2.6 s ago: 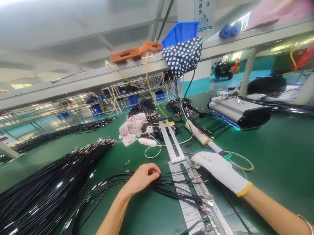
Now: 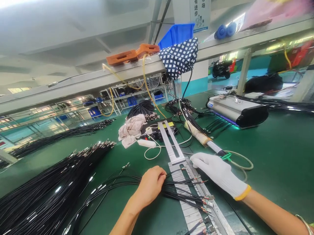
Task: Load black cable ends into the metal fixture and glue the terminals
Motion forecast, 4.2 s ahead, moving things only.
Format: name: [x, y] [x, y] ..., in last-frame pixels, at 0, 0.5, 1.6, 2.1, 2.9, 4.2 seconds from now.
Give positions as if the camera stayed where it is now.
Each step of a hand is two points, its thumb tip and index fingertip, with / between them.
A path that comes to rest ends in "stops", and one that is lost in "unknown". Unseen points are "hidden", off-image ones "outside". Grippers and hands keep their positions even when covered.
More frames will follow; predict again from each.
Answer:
left hand: [163, 173]/[166, 179] [163, 174]/[170, 177] [172, 180]/[175, 184] [165, 172]/[169, 176] [156, 171]/[162, 176] [160, 179]/[174, 178]
right hand: [194, 158]/[192, 164] [189, 171]/[176, 166] [197, 151]/[193, 153] [195, 155]/[190, 158] [194, 159]/[189, 160] [189, 175]/[179, 172]

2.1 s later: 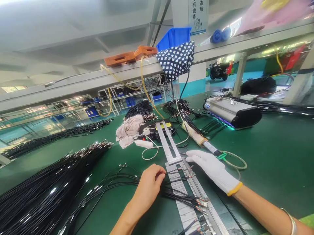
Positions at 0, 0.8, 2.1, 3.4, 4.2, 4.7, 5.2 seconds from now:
left hand: [162, 173]/[166, 176] [153, 172]/[159, 177] [157, 179]/[171, 178] [164, 186]/[175, 175] [170, 181]/[172, 184] [161, 175]/[165, 181] [163, 173]/[166, 179]
right hand: [192, 155]/[187, 158] [191, 159]/[186, 160] [185, 175]/[176, 172] [191, 154]/[185, 153] [190, 156]/[185, 157] stops

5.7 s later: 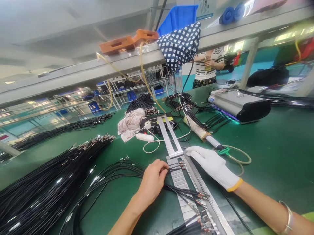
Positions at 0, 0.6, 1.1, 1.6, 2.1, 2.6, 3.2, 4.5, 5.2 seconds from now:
left hand: [165, 170]/[170, 171] [166, 173]/[173, 174] [161, 164]/[164, 167] [169, 167]/[170, 169] [169, 167]/[174, 169] [172, 169]/[178, 171] [176, 169]/[179, 172] [174, 174]/[187, 164] [176, 173]/[187, 164]
right hand: [192, 152]/[186, 153] [189, 160]/[182, 158] [188, 155]/[182, 156] [185, 156]/[186, 166] [186, 158]/[182, 161] [185, 160]/[184, 167] [187, 158]/[182, 159] [186, 158]/[180, 154] [188, 158]/[181, 154]

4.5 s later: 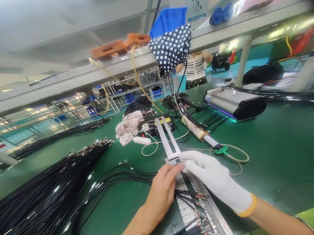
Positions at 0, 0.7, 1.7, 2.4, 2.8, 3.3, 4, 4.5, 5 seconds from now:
left hand: [172, 177]/[185, 166] [174, 176]/[185, 166] [170, 174]/[174, 177] [171, 173]/[175, 178] [172, 172]/[177, 177] [173, 171]/[178, 177] [165, 181]/[178, 179] [168, 185]/[171, 189] [170, 178]/[171, 185]
right hand: [184, 160]/[178, 156] [186, 160]/[179, 156] [193, 151]/[189, 149] [193, 153]/[188, 152] [190, 156]/[184, 156] [185, 176]/[176, 175] [182, 180]/[177, 179] [193, 151]/[189, 151] [193, 152]/[188, 153]

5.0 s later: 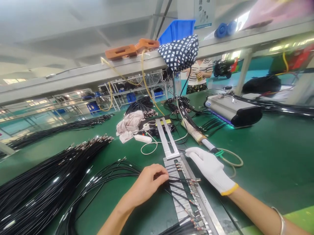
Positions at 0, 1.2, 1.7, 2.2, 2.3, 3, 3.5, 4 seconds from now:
left hand: [168, 175]/[169, 182] [163, 170]/[165, 177] [162, 170]/[164, 176] [163, 169]/[168, 170] [167, 172]/[173, 171] [171, 166]/[173, 177] [174, 169]/[176, 180] [180, 181]/[178, 186]
right hand: [191, 154]/[186, 154] [191, 153]/[187, 154] [191, 153]/[187, 154] [184, 161]/[185, 170] [184, 163]/[184, 172] [182, 170]/[184, 180] [181, 172]/[183, 183] [181, 175]/[183, 186]

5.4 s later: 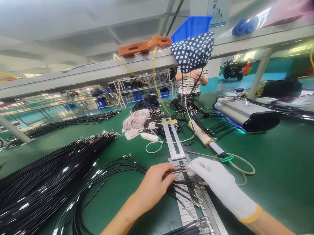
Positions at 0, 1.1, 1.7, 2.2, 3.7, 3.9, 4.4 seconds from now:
looped bunch of black cables with metal terminals: [122, 166] [123, 166] [128, 161] [120, 167] [120, 167] [119, 167] [116, 169]
left hand: [174, 173]/[179, 174] [167, 172]/[169, 181] [169, 173]/[169, 179] [172, 179]/[174, 182] [169, 182]/[175, 188] [169, 178]/[177, 186] [168, 194]/[171, 195]
right hand: [190, 164]/[190, 174] [200, 153]/[197, 161] [194, 154]/[196, 165] [196, 159]/[195, 165] [192, 184]/[182, 181] [192, 187]/[182, 183] [189, 177]/[180, 177]

